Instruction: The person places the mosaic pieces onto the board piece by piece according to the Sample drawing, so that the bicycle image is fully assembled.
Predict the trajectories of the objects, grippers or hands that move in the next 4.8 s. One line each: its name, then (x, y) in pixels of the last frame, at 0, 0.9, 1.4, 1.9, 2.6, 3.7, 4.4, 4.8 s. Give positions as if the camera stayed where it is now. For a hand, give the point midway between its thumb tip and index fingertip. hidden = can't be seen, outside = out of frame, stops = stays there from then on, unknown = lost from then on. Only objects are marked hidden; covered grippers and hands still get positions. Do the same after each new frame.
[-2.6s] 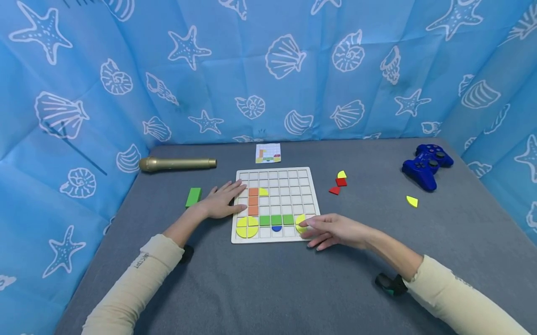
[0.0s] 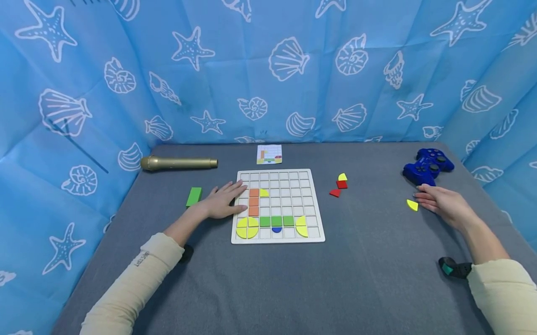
yellow quarter-circle mosaic piece: (412, 205) (410, 203) (412, 203) (415, 197) (398, 195) (352, 209) (323, 225) (316, 229)
right hand: (421, 185) (414, 201) (413, 201) (414, 196) (403, 194) (357, 207) (328, 224) (321, 228)

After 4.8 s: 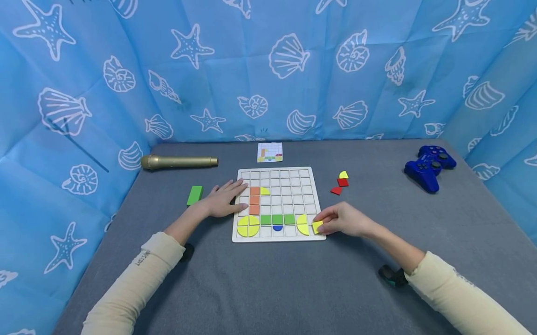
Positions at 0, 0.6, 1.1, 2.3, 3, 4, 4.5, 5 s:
right hand: (322, 226) (322, 226) (320, 223) (360, 174) (355, 160) (349, 168) (348, 175) (349, 174)

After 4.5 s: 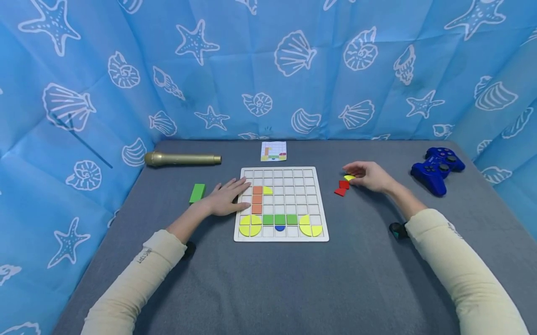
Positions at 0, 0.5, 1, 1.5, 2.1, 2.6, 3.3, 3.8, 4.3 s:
yellow quarter-circle mosaic piece: (349, 178) (351, 176) (354, 176) (352, 178) (343, 189) (331, 199) (317, 212) (315, 217) (314, 218)
right hand: (353, 175) (354, 175) (356, 175) (357, 176) (349, 185) (335, 196) (320, 210) (318, 215) (317, 217)

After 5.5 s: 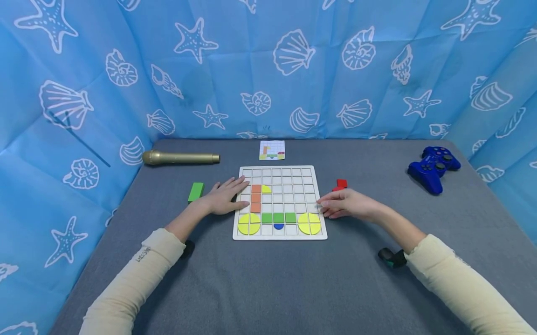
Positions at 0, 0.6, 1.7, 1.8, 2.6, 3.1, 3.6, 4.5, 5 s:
red quarter-circle mosaic piece: (336, 189) (336, 189) (336, 190) (337, 190) (339, 188) (329, 189) (313, 195) (303, 205) (301, 205)
right hand: (325, 204) (351, 183) (344, 185) (344, 186) (343, 189) (333, 191) (319, 194) (306, 202) (307, 198)

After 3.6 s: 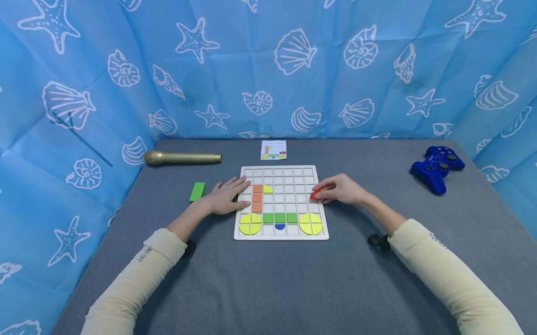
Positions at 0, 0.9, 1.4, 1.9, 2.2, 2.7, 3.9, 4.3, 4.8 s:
red quarter-circle mosaic piece: (315, 195) (304, 205) stops
right hand: (321, 194) (308, 202) (308, 198) (307, 193) (303, 193) (301, 196) (309, 178) (327, 155) (335, 158)

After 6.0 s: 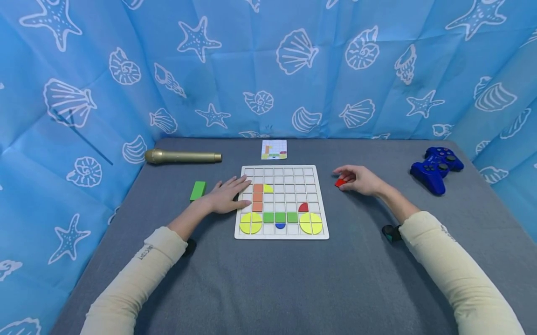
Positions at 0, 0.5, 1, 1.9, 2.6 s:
red quarter-circle mosaic piece: (340, 182) (342, 181) (337, 183) (317, 202) (314, 207)
right hand: (343, 179) (345, 179) (342, 181) (321, 201) (320, 204)

